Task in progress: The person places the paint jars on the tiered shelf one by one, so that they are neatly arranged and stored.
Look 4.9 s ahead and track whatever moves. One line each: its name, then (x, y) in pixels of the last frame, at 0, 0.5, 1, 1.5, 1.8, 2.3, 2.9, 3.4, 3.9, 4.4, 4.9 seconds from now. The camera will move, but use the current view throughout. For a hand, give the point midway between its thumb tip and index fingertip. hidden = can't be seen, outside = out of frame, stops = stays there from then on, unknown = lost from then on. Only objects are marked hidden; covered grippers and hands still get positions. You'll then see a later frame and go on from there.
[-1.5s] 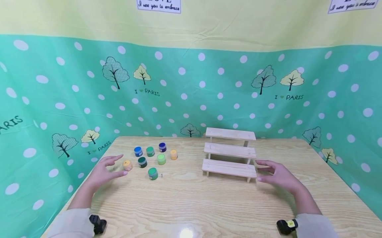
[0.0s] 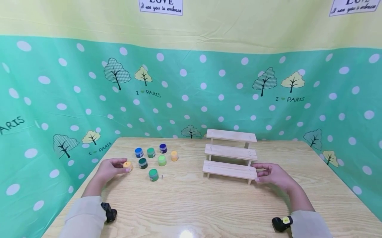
orange paint jar: (128, 167) (127, 167) (131, 163) (142, 157) (148, 154) (160, 151) (171, 151) (181, 151) (191, 152) (202, 150) (214, 146)
left hand: (126, 165) (125, 166) (129, 161) (140, 156) (146, 153) (158, 151) (170, 151) (180, 151) (190, 152) (201, 151) (214, 147)

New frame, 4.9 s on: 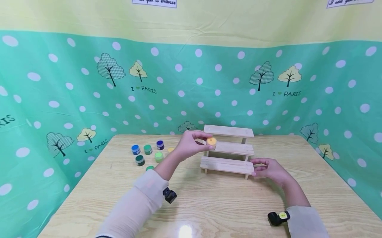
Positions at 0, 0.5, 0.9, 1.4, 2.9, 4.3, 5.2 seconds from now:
orange paint jar: (211, 143) (222, 139) (228, 137) (234, 131) (240, 129) stops
left hand: (211, 143) (223, 140) (229, 137) (235, 130) (238, 127) (233, 131) (220, 134)

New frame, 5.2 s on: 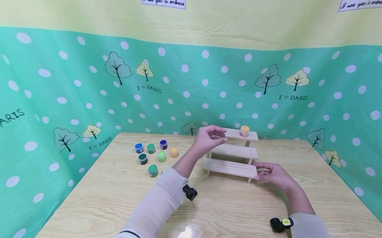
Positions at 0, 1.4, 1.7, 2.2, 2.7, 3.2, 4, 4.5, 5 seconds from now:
left hand: (225, 136) (196, 148) (186, 150) (171, 155) (160, 159) (153, 166) (151, 171) (152, 172) (155, 170)

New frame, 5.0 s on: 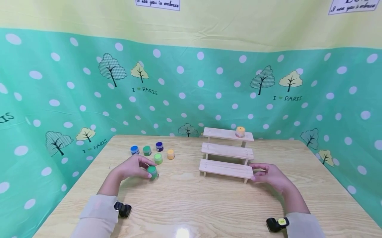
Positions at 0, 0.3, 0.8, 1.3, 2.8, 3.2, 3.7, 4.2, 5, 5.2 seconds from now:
green paint jar: (152, 173) (155, 171) (162, 170) (170, 166) (195, 147) (203, 143) (210, 134) (216, 131) (224, 129) (225, 129)
left hand: (150, 173) (154, 173) (162, 171) (170, 167) (194, 148) (202, 143) (210, 134) (216, 131) (224, 128) (224, 127)

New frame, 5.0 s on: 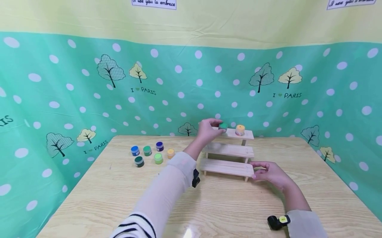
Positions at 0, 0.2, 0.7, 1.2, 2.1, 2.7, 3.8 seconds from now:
left hand: (223, 126) (223, 126) (223, 127) (221, 128) (214, 133) (201, 136) (177, 148)

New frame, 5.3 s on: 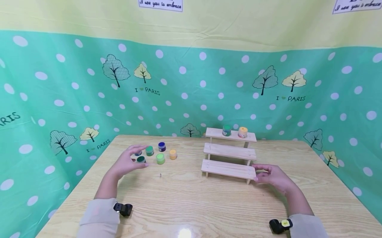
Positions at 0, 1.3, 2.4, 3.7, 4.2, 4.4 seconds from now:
dark green paint jar: (141, 161) (141, 162) (147, 160) (162, 157) (166, 156) (168, 155)
left hand: (144, 156) (139, 162) (145, 160) (161, 158) (165, 157) (167, 155)

